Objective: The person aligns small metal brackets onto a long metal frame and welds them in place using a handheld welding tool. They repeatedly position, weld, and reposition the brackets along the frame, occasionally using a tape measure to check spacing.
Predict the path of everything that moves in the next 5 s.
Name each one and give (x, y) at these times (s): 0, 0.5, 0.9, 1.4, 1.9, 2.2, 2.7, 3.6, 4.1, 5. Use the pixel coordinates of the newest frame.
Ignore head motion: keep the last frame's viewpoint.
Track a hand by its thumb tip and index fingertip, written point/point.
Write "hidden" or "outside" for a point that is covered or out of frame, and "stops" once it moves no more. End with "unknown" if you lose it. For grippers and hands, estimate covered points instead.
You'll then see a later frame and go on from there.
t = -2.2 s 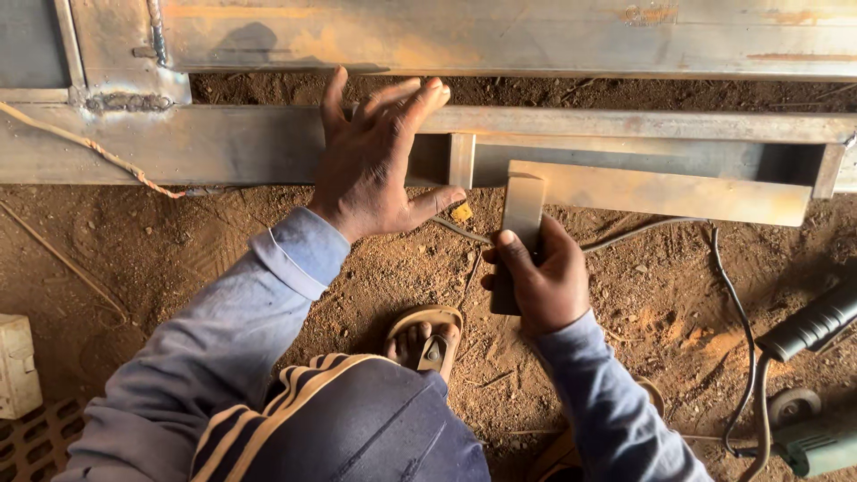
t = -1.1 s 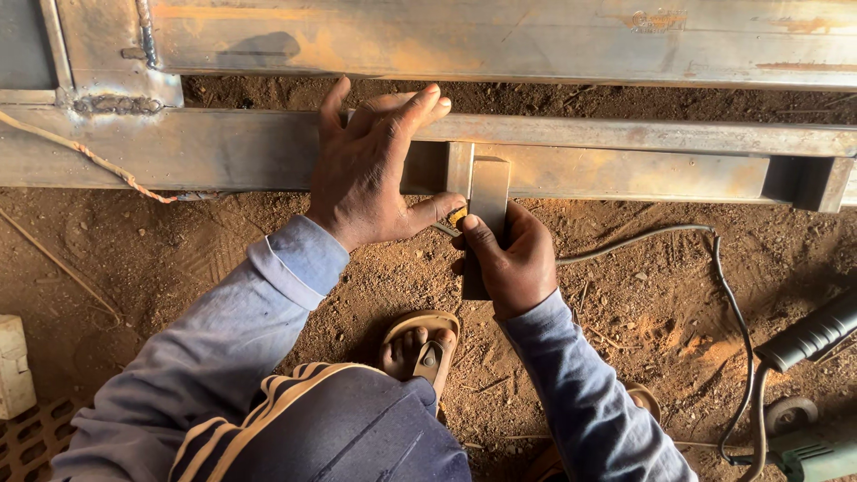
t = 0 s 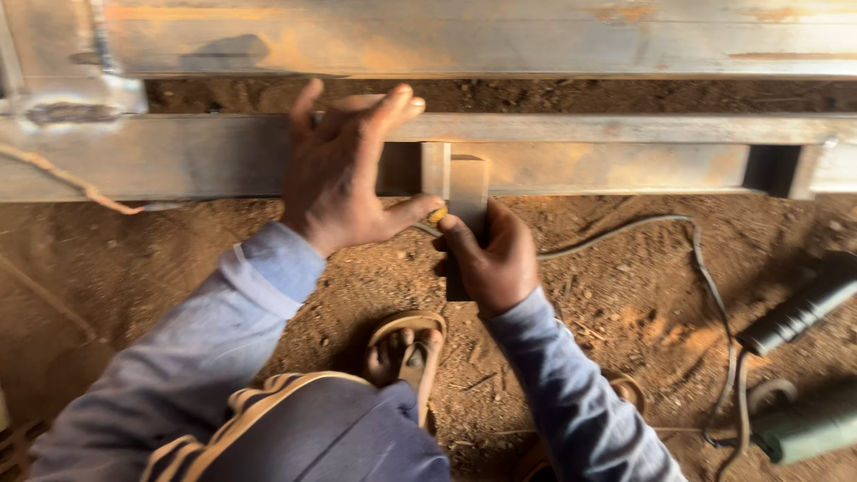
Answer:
steel try square: (530, 169) (535, 166) (533, 165) (528, 164) (525, 165) (534, 163) (504, 276) (490, 288) stops
red and black welding electrode holder: (810, 305) (810, 305) (810, 305) (810, 305) (810, 305) (810, 305) (810, 305) outside (785, 265) (513, 282)
square-tube metal handle with two brackets: (592, 129) (602, 126) (600, 124) (595, 123) (590, 125) (591, 123) (598, 119) (625, 119) (594, 139) (587, 143)
left hand: (440, 202)/(396, 90) (443, 200)/(393, 83) (442, 201)/(393, 86) (443, 200)/(392, 84) (438, 199)/(390, 86) (439, 198)/(390, 87) (440, 198)/(392, 88) (443, 192)/(390, 75) (431, 209)/(372, 89) (425, 207)/(378, 77)
right hand: (444, 217)/(445, 212) (445, 216)/(447, 212) (445, 215)/(447, 212) (444, 215)/(445, 210) (443, 217)/(446, 213) (451, 220)/(455, 215) (438, 321)/(453, 312) (848, 288)/outside (744, 380)/(823, 291) (470, 337)/(537, 227)

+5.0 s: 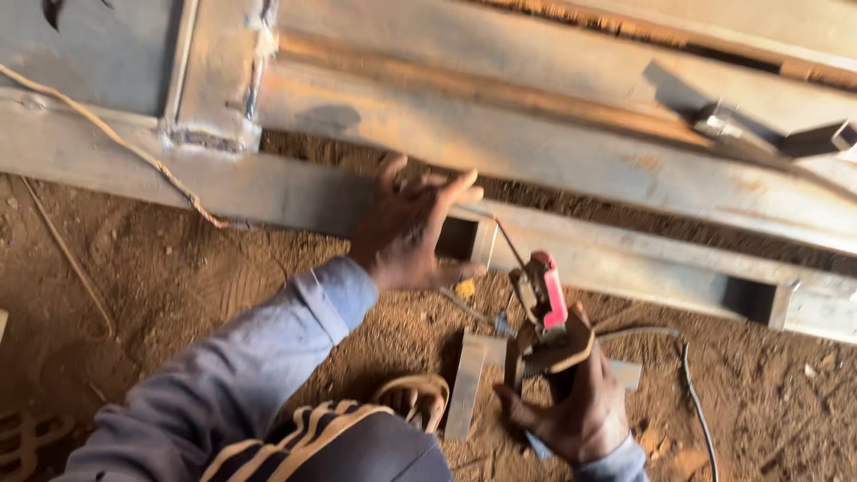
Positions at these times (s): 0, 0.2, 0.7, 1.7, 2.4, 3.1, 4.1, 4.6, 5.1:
steel try square: (495, 351) (495, 351) (495, 351) (495, 351) (495, 351) (514, 341) (561, 253) stops
red and black welding electrode holder: (556, 345) (565, 337) (570, 338) hidden (739, 393) stops
square-tube metal handle with two brackets: (629, 246) (637, 242) (640, 240) (632, 246) (631, 244) (634, 237) stops
left hand: (482, 268)/(473, 163) (474, 269)/(470, 165) (483, 271)/(471, 167) (481, 265)/(472, 169) (472, 274)/(437, 166) (481, 268)/(439, 165) (473, 268)/(466, 171) (478, 264)/(468, 167) (483, 269)/(463, 182)
right hand: (499, 390)/(572, 304) (499, 393)/(562, 311) (501, 391)/(555, 318) (787, 367)/(838, 360) (619, 377)/(650, 362) (452, 384)/(469, 366) (486, 290)/(496, 272) stops

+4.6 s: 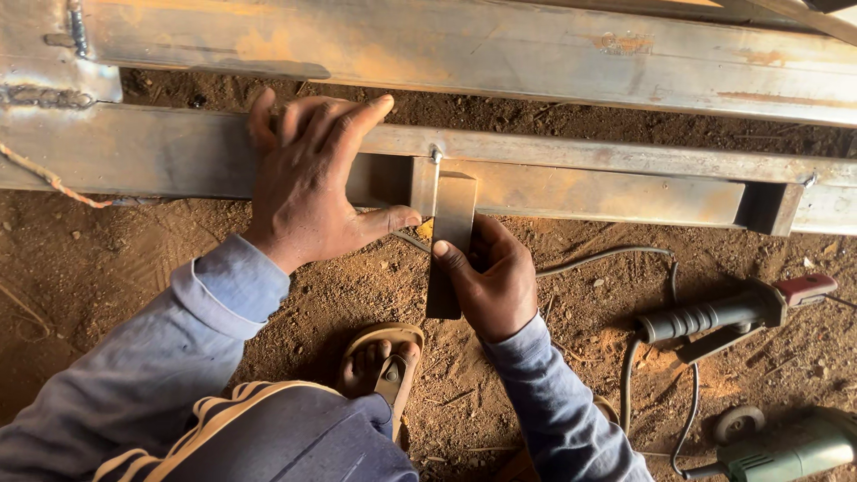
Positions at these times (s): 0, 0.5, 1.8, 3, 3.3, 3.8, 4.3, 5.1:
steel try square: (517, 189) (522, 201) (390, 391) (325, 278) (310, 281) (279, 319) (381, 285) (580, 248)
square-tube metal handle with two brackets: (603, 154) (603, 160) (599, 182) (602, 175) (607, 168) (615, 165) (620, 164) (650, 163)
left hand: (419, 223)/(384, 99) (424, 229)/(383, 120) (348, 159)/(342, 114) (389, 136)/(393, 113) (393, 139)/(396, 113) (393, 140)/(396, 113) (389, 141)/(394, 115) (429, 223)/(407, 89)
right hand: (436, 248)/(449, 218) (436, 250)/(452, 222) (443, 309)/(455, 256) (388, 300)/(421, 269) (376, 299)/(409, 259) (371, 321)/(391, 276) (442, 317)/(462, 267) (469, 271)/(475, 254)

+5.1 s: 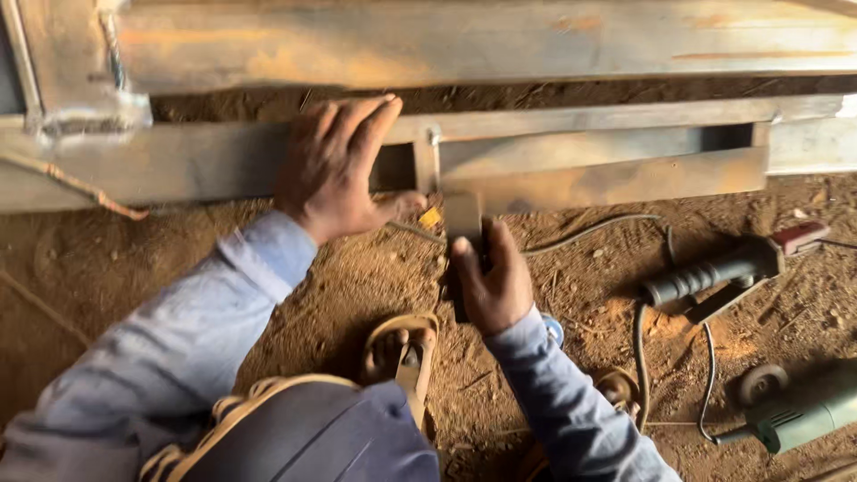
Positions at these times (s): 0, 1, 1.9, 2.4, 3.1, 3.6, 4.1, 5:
steel try square: (536, 191) (510, 151) (512, 153) (508, 155) (436, 285) (467, 267) stops
red and black welding electrode holder: (737, 268) (737, 268) (737, 268) (737, 268) (737, 268) (747, 268) (808, 276) (388, 314)
left hand: (415, 201)/(382, 90) (425, 205)/(391, 103) (422, 206)/(388, 105) (419, 206)/(386, 103) (428, 253)/(392, 249) (439, 271)/(408, 255) (435, 272)/(410, 263) (418, 261)/(435, 213)
right hand: (458, 244)/(463, 230) (439, 195)/(449, 202) (441, 194)/(452, 200) (439, 194)/(453, 198) (397, 345)/(412, 318) (674, 277)/(764, 276) (727, 281)/(827, 289) (438, 387)/(441, 294)

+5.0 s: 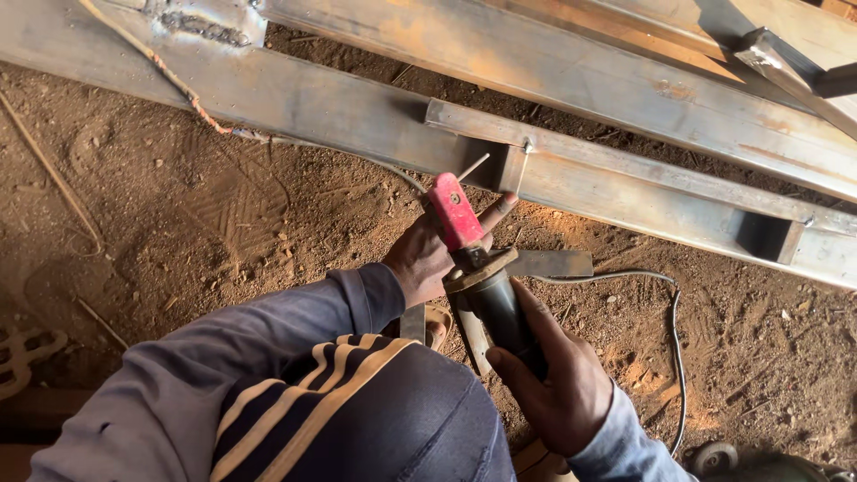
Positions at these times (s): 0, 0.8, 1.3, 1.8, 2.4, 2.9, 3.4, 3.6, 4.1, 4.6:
red and black welding electrode holder: (482, 281) (510, 258) (496, 265) (541, 304) outside outside outside outside outside outside
square-tube metal handle with two brackets: (659, 175) (659, 175) (659, 175) (659, 175) (659, 175) (669, 171) (654, 152) (650, 152) (658, 148) (662, 146)
left hand: (474, 247)/(504, 208) (460, 264)/(478, 240) (456, 269)/(481, 238) (466, 244)/(493, 216) (495, 256)/(491, 230) (623, 194)/(658, 140) (678, 178)/(685, 143) (678, 175)/(680, 143) (677, 173)/(680, 142) (692, 172)/(704, 135)
right hand: (496, 360)/(515, 279) (514, 334)/(531, 286) (501, 345)/(519, 274) (547, 382)/(577, 308) (757, 431)/(802, 434) (742, 398)/(808, 382) (755, 382)/(800, 380) (727, 377)/(760, 368) (738, 376)/(788, 373) (706, 382)/(742, 355)

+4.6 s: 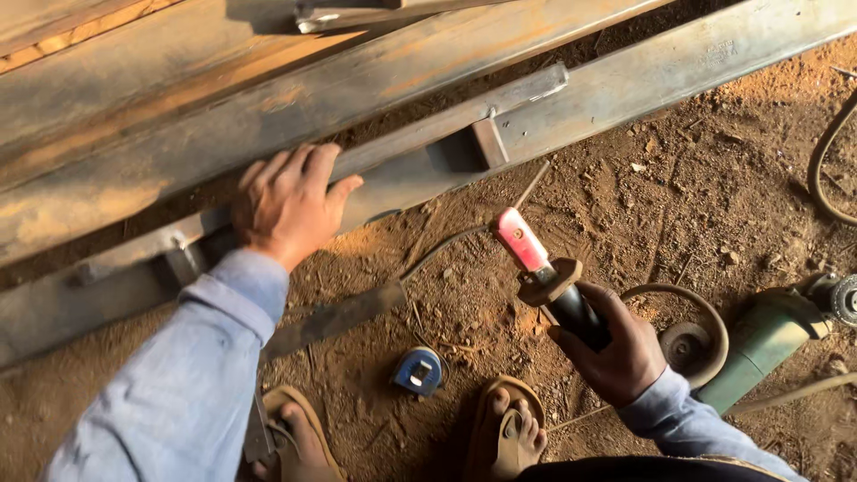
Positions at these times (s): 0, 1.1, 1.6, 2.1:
red and black welding electrode holder: (554, 288) (536, 311) (629, 275) (596, 264)
square-tube metal handle with two brackets: (341, 165) (326, 192) (322, 187) (310, 143)
left hand: (360, 179)/(335, 147) (326, 189)/(325, 183) (354, 193)/(339, 160) (347, 159)/(316, 122)
right hand: (554, 338)/(576, 285) (542, 364)/(557, 312) (605, 324)/(655, 287) (572, 334)/(601, 287)

